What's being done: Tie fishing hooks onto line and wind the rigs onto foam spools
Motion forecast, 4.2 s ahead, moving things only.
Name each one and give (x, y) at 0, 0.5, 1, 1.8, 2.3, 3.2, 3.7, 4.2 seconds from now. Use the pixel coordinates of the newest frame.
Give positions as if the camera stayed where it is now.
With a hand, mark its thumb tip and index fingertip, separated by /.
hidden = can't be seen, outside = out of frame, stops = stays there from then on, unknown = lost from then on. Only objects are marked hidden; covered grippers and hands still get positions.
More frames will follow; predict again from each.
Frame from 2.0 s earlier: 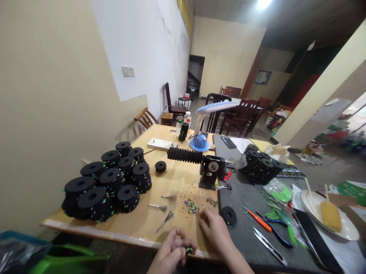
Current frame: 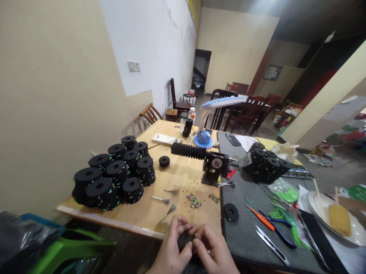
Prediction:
black foam spool with beaded line: (186, 241) (187, 242) (188, 243) (189, 242) (189, 242) (190, 243) (190, 235) (188, 237)
left hand: (191, 243)/(188, 225) (193, 244)/(190, 226) (196, 243)/(192, 226) (194, 245)/(192, 227) (193, 244)/(191, 228) (197, 237)/(193, 230) (194, 244)/(193, 225) (190, 246)/(190, 224)
right hand: (194, 240)/(198, 247) (196, 241)/(198, 249) (196, 242)/(199, 248) (199, 238)/(201, 243) (198, 239)/(201, 246) (201, 244)/(201, 250) (206, 231)/(204, 237) (198, 241)/(199, 245)

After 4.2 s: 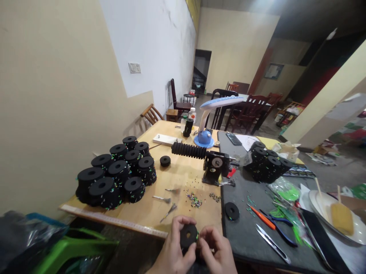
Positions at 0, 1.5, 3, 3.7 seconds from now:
black foam spool with beaded line: (189, 235) (192, 254) stops
left hand: (191, 244)/(191, 223) (194, 268)/(194, 245) (198, 262)/(194, 245) (201, 255)/(195, 245)
right hand: (198, 239)/(199, 243) (203, 262)/(204, 270) (202, 264)/(205, 270) (201, 265)/(200, 271)

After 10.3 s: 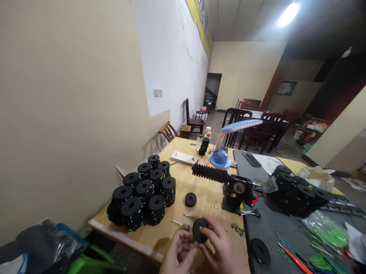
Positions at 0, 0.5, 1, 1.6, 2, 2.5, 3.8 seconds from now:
black foam spool: (200, 230) (218, 262) outside outside outside outside outside
left hand: (197, 247)/(194, 238) (214, 270)/(210, 266) outside/(221, 263) outside outside (224, 261)/(223, 273) (219, 271)/outside
right hand: (204, 241)/(199, 232) (221, 269)/(215, 261) outside/(218, 265) outside/(230, 248) outside/(228, 254) outside/(237, 264) (209, 265)/(208, 271)

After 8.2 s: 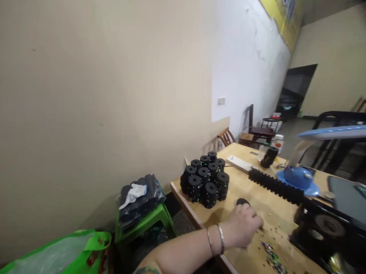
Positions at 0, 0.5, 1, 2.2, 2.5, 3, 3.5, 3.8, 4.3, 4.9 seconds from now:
left hand: (256, 229)/(258, 226) outside/(273, 263) outside outside outside outside outside outside outside outside

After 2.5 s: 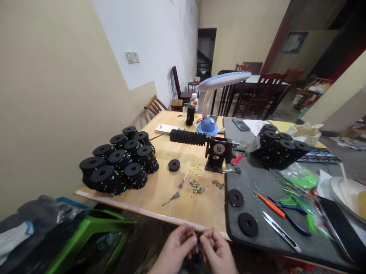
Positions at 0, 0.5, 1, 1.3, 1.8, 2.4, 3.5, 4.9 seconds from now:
orange-wrapped bundle of hooks: (193, 234) (190, 236) (191, 238) (191, 239) (190, 236) (191, 239) (193, 243) hidden
left hand: (199, 236)/(197, 237) (199, 238)/(194, 241) (196, 240)/(192, 245) (195, 241)/(193, 246) (200, 238)/(194, 242) (197, 242)/(193, 247) (202, 245)/(197, 249) (194, 232)/(195, 238)
right hand: (201, 236)/(201, 245) (198, 242)/(201, 253) (197, 240)/(202, 251) (199, 239)/(203, 250) (195, 242)/(201, 254) (200, 237)/(202, 249) (206, 233)/(203, 242) (200, 255)/(203, 259)

